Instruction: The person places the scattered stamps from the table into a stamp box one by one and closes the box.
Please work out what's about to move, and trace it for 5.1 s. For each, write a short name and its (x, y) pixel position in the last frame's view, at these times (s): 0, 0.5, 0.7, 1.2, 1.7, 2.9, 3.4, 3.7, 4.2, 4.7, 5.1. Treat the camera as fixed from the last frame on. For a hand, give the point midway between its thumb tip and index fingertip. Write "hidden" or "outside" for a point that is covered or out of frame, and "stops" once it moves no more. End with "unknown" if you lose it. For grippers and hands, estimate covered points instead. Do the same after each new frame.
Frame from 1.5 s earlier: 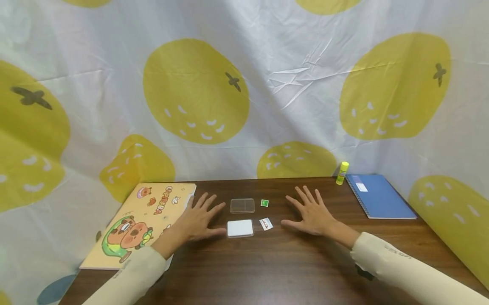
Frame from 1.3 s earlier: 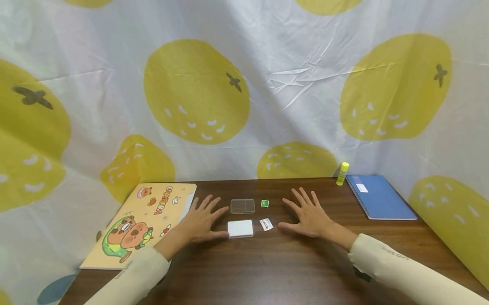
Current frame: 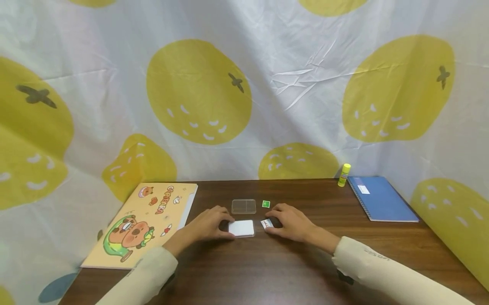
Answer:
right hand: (268, 218) (267, 220) (267, 220) (261, 221) (259, 224) (259, 230) (260, 222) (268, 216) (273, 221) stops

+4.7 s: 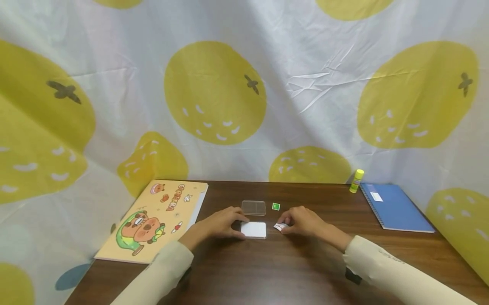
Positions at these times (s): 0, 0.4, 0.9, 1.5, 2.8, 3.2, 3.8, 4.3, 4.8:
white and red stamp: (280, 226) (280, 227) (278, 226) (269, 223) (251, 229) stops
right hand: (281, 224) (281, 224) (280, 219) (271, 215) (258, 224) (255, 224) (255, 221) (265, 211) (277, 201)

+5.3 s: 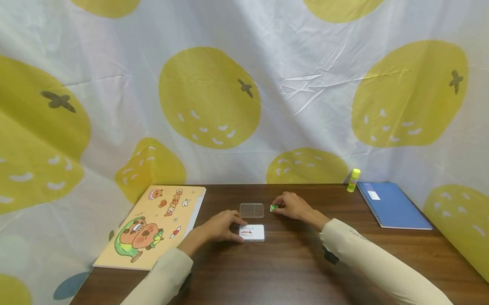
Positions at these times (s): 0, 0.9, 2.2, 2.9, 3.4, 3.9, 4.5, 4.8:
green stamp: (274, 208) (275, 218) (275, 223) (262, 227) (259, 231) stops
left hand: (249, 228) (249, 228) (248, 228) (249, 228) (249, 228) (249, 228) (249, 227) (244, 219)
right hand: (274, 205) (275, 213) (275, 216) (264, 222) (261, 224) (262, 226) (263, 223) (268, 219)

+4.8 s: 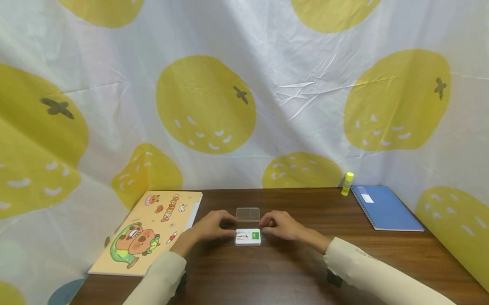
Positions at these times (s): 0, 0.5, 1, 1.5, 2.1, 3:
clear plastic box lid: (248, 214) (248, 214) (247, 215) (247, 215) (248, 215) (248, 235)
left hand: (241, 222) (238, 214) (241, 212) (242, 213) (243, 214) (242, 231)
right hand: (264, 223) (265, 211) (258, 211) (258, 212) (261, 213) (260, 231)

